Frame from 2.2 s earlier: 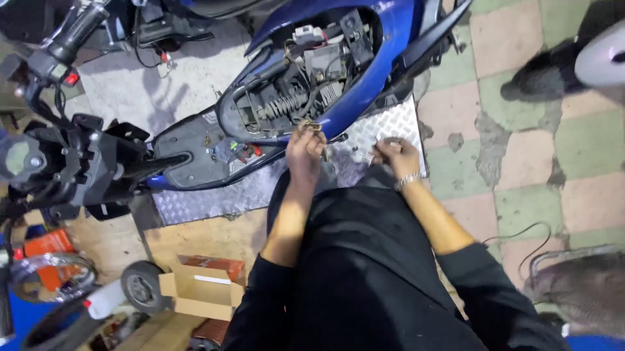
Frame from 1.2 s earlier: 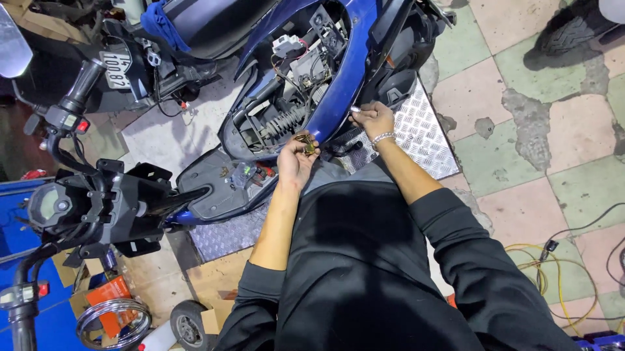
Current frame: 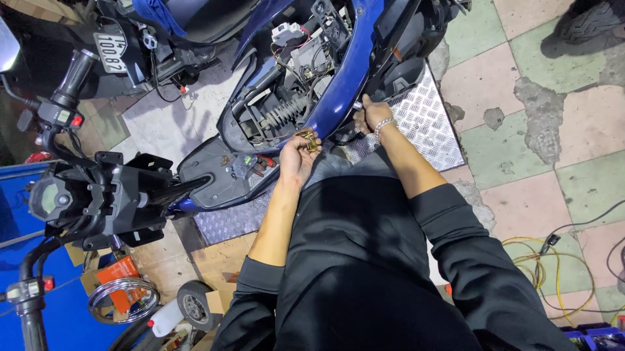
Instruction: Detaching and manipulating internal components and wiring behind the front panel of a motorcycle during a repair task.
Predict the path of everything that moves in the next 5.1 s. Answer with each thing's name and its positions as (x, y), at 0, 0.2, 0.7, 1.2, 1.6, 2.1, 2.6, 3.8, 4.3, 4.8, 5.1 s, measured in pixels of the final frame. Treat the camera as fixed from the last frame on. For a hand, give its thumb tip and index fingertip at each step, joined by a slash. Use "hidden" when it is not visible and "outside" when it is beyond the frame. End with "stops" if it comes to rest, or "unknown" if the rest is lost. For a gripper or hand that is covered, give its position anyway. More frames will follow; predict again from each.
blue scooter side panel: (347, 83) (347, 83) (347, 83) (347, 83) (347, 83) (347, 83) (354, 66) (357, 83) (360, 82) (379, 96) (383, 103)
small silver lock cylinder: (357, 105) (355, 107) (358, 109) (357, 108) hidden hidden hidden (328, 72) (329, 74) hidden hidden
left hand: (310, 141)/(312, 129) (310, 141)/(311, 129) (313, 139)/(315, 129) (313, 142)/(315, 131) (312, 141)/(313, 131) (313, 139)/(314, 130) (302, 97)/(302, 110) (326, 70)/(324, 75) (326, 69)/(332, 74) (330, 70)/(328, 73) (334, 89)/(338, 86)
right hand: (352, 96)/(353, 112) (359, 100)/(360, 102) (363, 103)/(354, 118) (349, 105)/(352, 115) (354, 107)/(359, 104) (350, 134)/(364, 102) (345, 122)/(358, 105) (352, 96)/(352, 87) (356, 97)/(353, 85) (373, 112)/(367, 109) (367, 130)/(368, 121)

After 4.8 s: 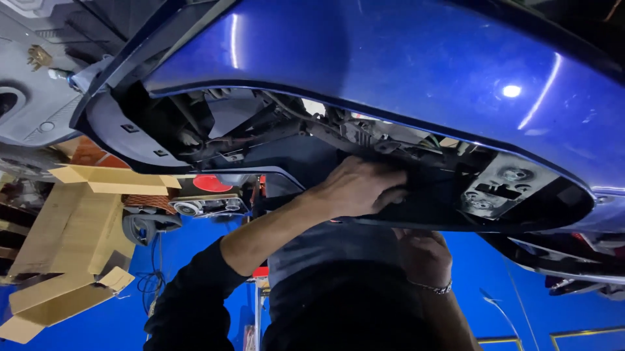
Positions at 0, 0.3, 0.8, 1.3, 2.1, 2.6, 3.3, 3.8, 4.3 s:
left hand: (402, 192)/(394, 186) (387, 204)/(393, 198) (392, 204)/(381, 202) (395, 193)/(391, 192) (394, 202)/(392, 190) (399, 196)/(385, 193) (386, 193)/(390, 193) (385, 198)/(393, 191) (391, 200)/(384, 197)
right hand: (415, 244)/(413, 244) (394, 239)/(401, 240) (406, 236)/(415, 225) (411, 236)/(418, 218) (406, 234)/(408, 220) (406, 231)/(407, 213) (427, 222)/(412, 218) (422, 223)/(410, 216) (418, 230)/(412, 218)

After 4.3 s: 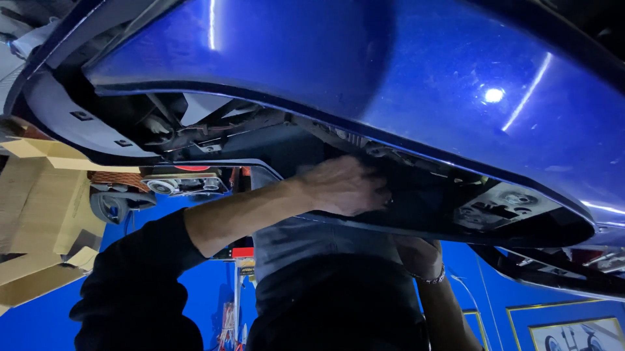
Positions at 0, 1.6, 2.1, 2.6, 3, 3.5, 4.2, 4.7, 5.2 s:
blue scooter side panel: (420, 220) (419, 224) (403, 216) (398, 215) (395, 228) (363, 189) (393, 217) (383, 218) (391, 219)
black cable with metal end: hidden hidden hidden hidden hidden hidden (329, 276) (329, 276) (306, 201)
left hand: (383, 204)/(376, 199) (388, 192)/(371, 203) (352, 192)/(347, 187) (352, 220)/(348, 202) (441, 238)/(465, 235) (477, 293)/(501, 304) (336, 206)/(355, 198) (167, 267)/(164, 253) (331, 244)/(331, 231)
right hand: (406, 231)/(402, 220) (406, 242)/(397, 225) (385, 231)/(394, 206) (388, 218)/(404, 213) (378, 221)/(407, 207) (391, 210)/(415, 197) (383, 216)/(407, 209) (391, 211)/(412, 207) (383, 219)/(410, 208)

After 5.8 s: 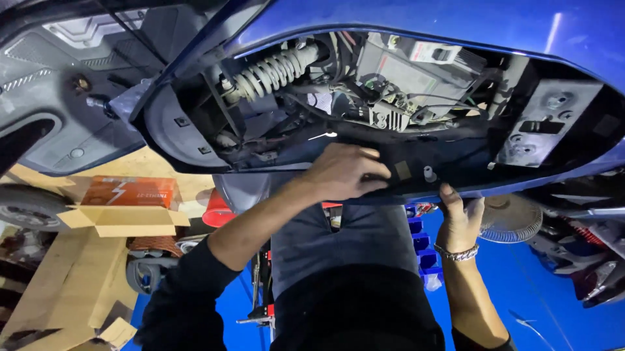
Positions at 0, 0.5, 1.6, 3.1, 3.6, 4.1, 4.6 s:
gold metal lock bracket: hidden hidden hidden (319, 156) (416, 160) (425, 168) (424, 167)
blue scooter side panel: (444, 182) (446, 183) (430, 190) (440, 187) (450, 184) stops
left hand: (385, 185)/(389, 179) (409, 172)/(404, 174) (119, 108)/(118, 100) (312, 182)/(305, 165) (408, 160)/(415, 145) (427, 165)/(429, 158) (416, 175)/(420, 180)
right hand: (439, 178)/(461, 172) (440, 176)/(463, 171) (447, 191)/(458, 190) (440, 187)/(454, 188) (436, 187)/(454, 182) (434, 184)/(452, 177) (437, 189)/(453, 182)

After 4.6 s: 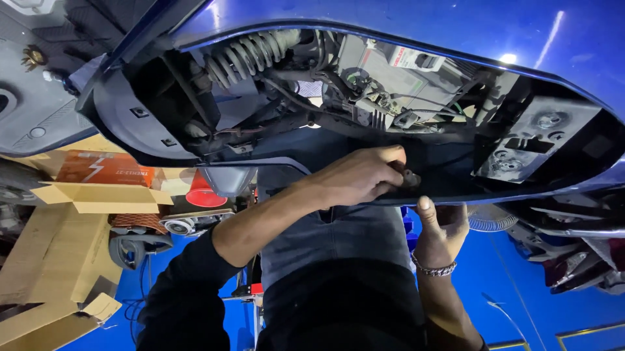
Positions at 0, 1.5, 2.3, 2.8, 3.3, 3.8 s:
left hand: (398, 185)/(401, 191) (416, 166)/(410, 164) (408, 182)/(422, 178) (416, 175)/(416, 169) (399, 169)/(403, 165) (397, 179)/(401, 157)
right hand: (420, 196)/(437, 188) (416, 197)/(433, 185) (416, 195)/(434, 186) (417, 195)/(433, 187) (472, 218)/(438, 189) (471, 214)/(430, 190)

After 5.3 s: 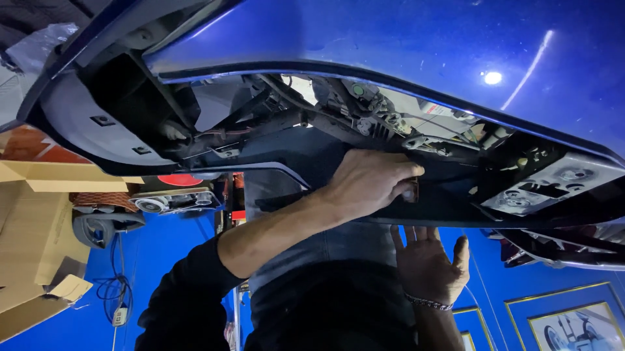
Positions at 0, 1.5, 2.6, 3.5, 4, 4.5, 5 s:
left hand: (410, 183)/(417, 175) (394, 204)/(418, 203) (387, 201)/(419, 201) (399, 202)/(414, 197) (402, 203)/(411, 195) (403, 207)/(408, 204) (400, 204)/(419, 186)
right hand: (464, 237)/(426, 203) (463, 234)/(426, 204) (459, 235)/(425, 202) (455, 235)/(430, 186) (446, 235)/(426, 189) (402, 223)/(411, 233) (440, 240)/(423, 205)

